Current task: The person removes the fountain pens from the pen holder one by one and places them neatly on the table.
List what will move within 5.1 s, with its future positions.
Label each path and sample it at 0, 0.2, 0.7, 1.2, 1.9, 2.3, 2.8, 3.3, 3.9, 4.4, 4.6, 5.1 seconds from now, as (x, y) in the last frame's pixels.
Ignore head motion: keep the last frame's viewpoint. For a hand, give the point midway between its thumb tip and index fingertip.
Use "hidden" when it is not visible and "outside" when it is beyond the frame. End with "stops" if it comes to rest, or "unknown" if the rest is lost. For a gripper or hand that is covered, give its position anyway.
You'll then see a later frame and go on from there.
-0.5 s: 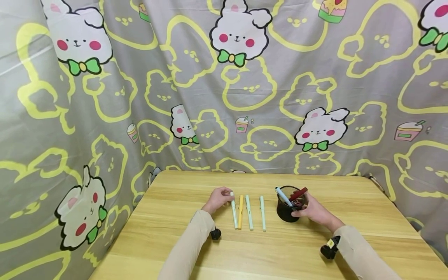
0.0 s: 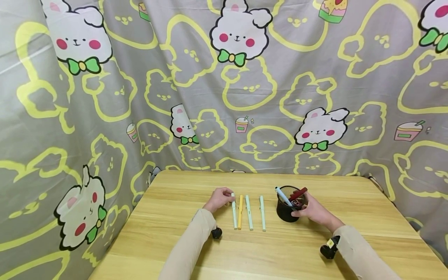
left hand: (235, 198) (235, 198) (236, 198) (236, 199) (234, 196) (239, 190) (256, 187) (273, 189) (280, 190) (282, 192) (282, 192) (278, 185)

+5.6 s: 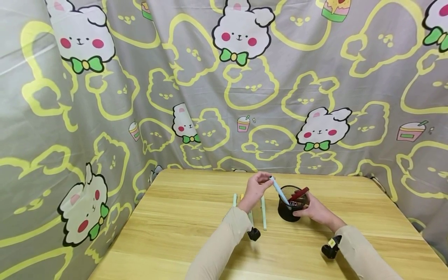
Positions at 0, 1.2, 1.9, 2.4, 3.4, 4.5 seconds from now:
light blue fountain pen: (281, 192) (264, 181) (238, 187) (224, 196) (223, 204) (225, 209)
left hand: (275, 179) (252, 168) (229, 170) (220, 176) (222, 184) (228, 193)

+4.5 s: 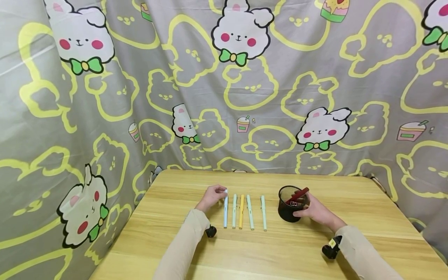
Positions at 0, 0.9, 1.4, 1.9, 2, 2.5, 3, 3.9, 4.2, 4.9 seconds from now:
left hand: (228, 194) (229, 197) (229, 198) (229, 199) (229, 199) (228, 198) (228, 197) (240, 186) (253, 189) (281, 201)

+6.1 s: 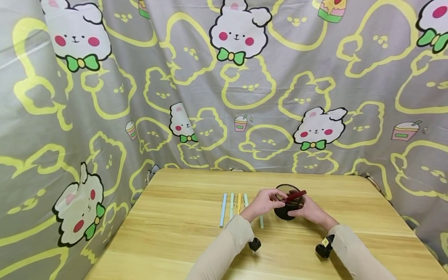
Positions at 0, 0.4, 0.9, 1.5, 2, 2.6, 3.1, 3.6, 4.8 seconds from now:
dark red fountain pen: hidden (285, 198) (283, 194) (279, 188) (272, 180) (248, 179) (232, 187) (220, 192) (212, 200)
left hand: (287, 202) (286, 197) (281, 185) (273, 176) (263, 169) (239, 166) (225, 170) (215, 174) (210, 183)

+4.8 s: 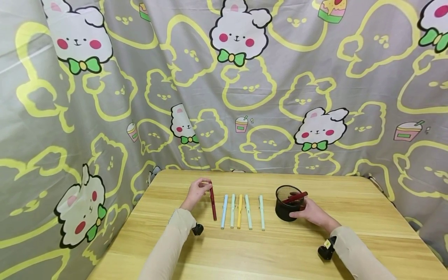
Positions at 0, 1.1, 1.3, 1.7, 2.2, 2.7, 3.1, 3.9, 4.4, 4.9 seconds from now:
dark red fountain pen: (213, 201) (213, 207) (214, 207) stops
left hand: (211, 184) (212, 191) (214, 192) (216, 193) (218, 195) (219, 197) (219, 197) (219, 197) (219, 197) (219, 191)

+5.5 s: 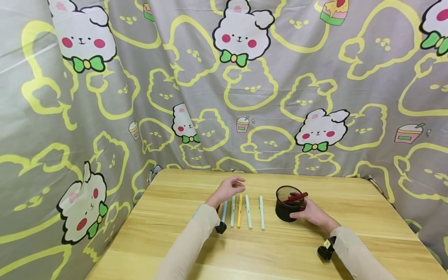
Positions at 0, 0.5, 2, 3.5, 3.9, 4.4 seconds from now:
dark red fountain pen: (295, 198) (295, 198) (302, 196) (302, 197) (293, 195) (283, 196)
left hand: (246, 186) (273, 190) (305, 195) (308, 196) (302, 191) (293, 187)

